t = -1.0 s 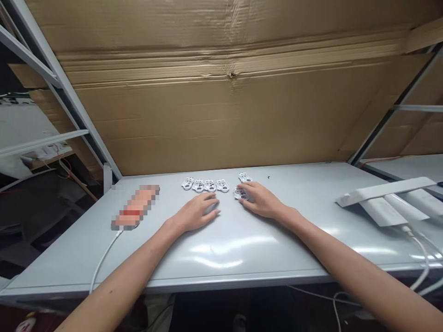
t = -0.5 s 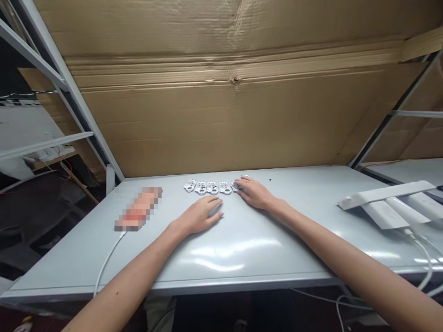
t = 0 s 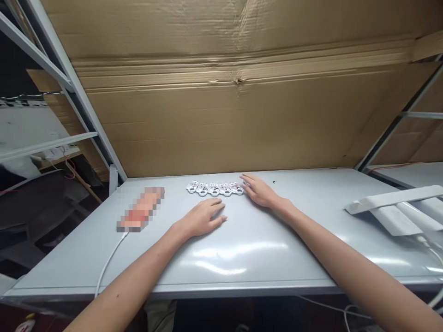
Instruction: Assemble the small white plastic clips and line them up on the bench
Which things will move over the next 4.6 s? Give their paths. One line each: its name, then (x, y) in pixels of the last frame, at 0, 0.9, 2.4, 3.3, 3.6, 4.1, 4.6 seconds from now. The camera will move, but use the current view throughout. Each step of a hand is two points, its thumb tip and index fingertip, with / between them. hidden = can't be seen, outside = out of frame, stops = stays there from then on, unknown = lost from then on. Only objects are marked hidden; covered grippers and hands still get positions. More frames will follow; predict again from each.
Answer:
white plastic ring clip: (250, 189) (249, 202) (231, 209) stops
left hand: (226, 218)/(228, 208) (221, 213)/(223, 205) stops
right hand: (242, 187)/(237, 179) (245, 208)/(237, 197) (245, 188)/(241, 184) (237, 189)/(235, 190) (235, 199)/(234, 200) (234, 204)/(231, 207) (236, 209)/(231, 213)

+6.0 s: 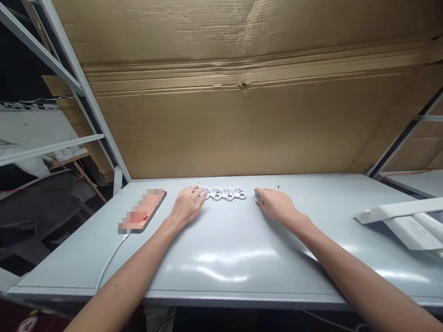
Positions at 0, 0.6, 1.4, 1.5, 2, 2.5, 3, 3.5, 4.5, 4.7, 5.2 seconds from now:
white plastic ring clip: (258, 196) (249, 190) (250, 190) (250, 189) (250, 188) (252, 189) (253, 189) stops
left hand: (205, 193)/(205, 191) (205, 197)/(204, 192) (213, 205)/(218, 196) (214, 205)/(218, 197) (218, 204)/(221, 198) (223, 208)/(224, 201) (222, 207)/(222, 199) (224, 209)/(223, 196) (224, 217)/(229, 213) (224, 217)/(228, 213) (216, 205)/(219, 199)
right hand: (262, 200)/(260, 204) (251, 197)/(240, 191) (230, 213)/(228, 197) (229, 214)/(227, 197) (235, 209)/(231, 199) (237, 212)/(233, 200) (235, 212)/(232, 199) (235, 206)/(233, 195) (234, 218)/(229, 210) (236, 220)/(230, 208) (242, 224)/(234, 208)

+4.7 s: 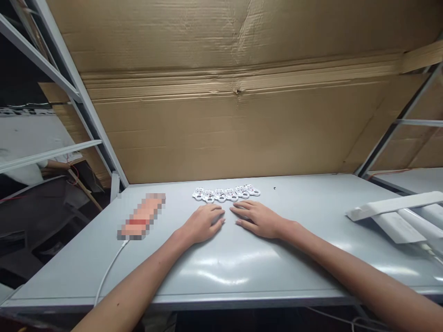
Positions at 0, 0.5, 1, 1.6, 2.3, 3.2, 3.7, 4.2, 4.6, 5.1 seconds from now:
white plastic ring clip: (198, 195) (199, 193) (196, 198) (194, 199) (231, 216) (236, 218) (236, 219) (237, 218) (235, 221) (197, 196)
tiny red insert: hidden hidden hidden hidden hidden hidden (266, 189) (271, 191) (270, 198) (270, 198)
left hand: (224, 219)/(228, 215) (215, 208)/(218, 202) (199, 199)/(200, 199) (199, 202)/(198, 193) (233, 224)/(230, 210) (235, 225)/(232, 214) (235, 225)/(232, 214) (236, 229)/(236, 206) (240, 234)/(244, 225) (201, 200)/(205, 183)
right hand: (236, 223)/(229, 211) (242, 225)/(233, 210) (243, 226)/(233, 211) (243, 225)/(234, 210) (242, 216)/(235, 213) (242, 204)/(239, 207) (262, 192)/(259, 185) (270, 189)/(266, 189) (267, 192)/(263, 192) (246, 214)/(244, 214)

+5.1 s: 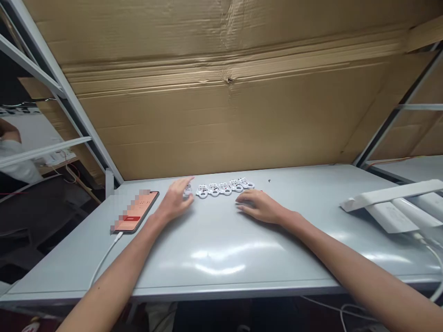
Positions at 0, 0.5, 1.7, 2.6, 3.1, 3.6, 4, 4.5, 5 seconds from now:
white plastic ring clip: (202, 191) (202, 191) (219, 210) (229, 215) (228, 215) (226, 214) (226, 218) (216, 215) (196, 194)
tiny red insert: hidden hidden hidden hidden (240, 188) (249, 182) (255, 179) (265, 187) (266, 190)
left hand: (192, 195)/(196, 178) (201, 200)/(200, 185) (222, 219)/(217, 195) (231, 222)/(230, 213) (228, 221)/(228, 210) (226, 220)/(226, 211) (231, 228)/(233, 209) (219, 222)/(224, 207) (199, 198)/(202, 187)
right hand: (237, 208)/(235, 208) (233, 212)/(230, 208) (237, 207)/(232, 205) (232, 210)/(229, 216) (242, 187)/(239, 187) unknown

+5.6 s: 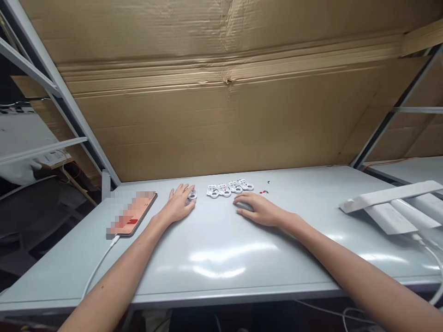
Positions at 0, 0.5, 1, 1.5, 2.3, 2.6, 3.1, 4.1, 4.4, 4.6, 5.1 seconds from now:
white plastic ring clip: (213, 191) (213, 191) (213, 192) (222, 208) (226, 216) (226, 216) (226, 216) (226, 216) (226, 216) (220, 211) (207, 198)
tiny red insert: hidden hidden hidden hidden hidden (231, 203) (247, 186) (244, 193) (254, 185) (260, 180) (257, 190)
left hand: (194, 200)/(195, 188) (195, 197)/(193, 187) (217, 212)/(220, 198) (222, 217)/(224, 200) (229, 226)/(227, 208) (228, 225)/(227, 211) (226, 224)/(225, 211) (227, 223)/(227, 211) (226, 222)/(226, 210) (220, 217)/(220, 207) (201, 203)/(209, 194)
right hand: (237, 210)/(232, 208) (237, 211)/(232, 207) (237, 211)/(231, 207) (235, 210)/(228, 204) (231, 214)/(225, 218) (235, 203)/(230, 207) (249, 191)/(246, 184) (243, 199)/(236, 190) (247, 187)/(240, 186) (258, 179)/(250, 180) (258, 192)/(253, 193)

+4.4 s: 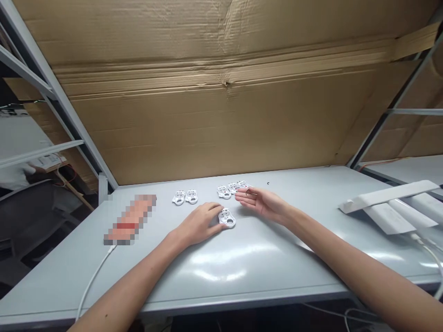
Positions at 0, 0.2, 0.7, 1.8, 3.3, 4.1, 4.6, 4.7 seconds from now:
white plastic ring clip: (227, 219) (221, 214) (207, 201) (204, 197) (201, 194) stops
white plastic ring clip: (224, 192) (224, 192) (224, 192) (224, 192) (225, 216) stops
tiny red insert: (255, 187) (261, 182) (258, 192) (263, 194) (263, 194) hidden hidden hidden
left hand: (227, 225)/(227, 213) (221, 220)/(220, 209) (201, 205)/(209, 197) (208, 206)/(208, 199) (226, 222)/(226, 212) stops
right hand: (247, 189)/(241, 188) (258, 181)/(251, 181) (258, 194)/(253, 195) (235, 217)/(229, 216) (232, 214)/(230, 214) (238, 190)/(234, 193) (248, 192)/(244, 188) (249, 190)/(244, 187)

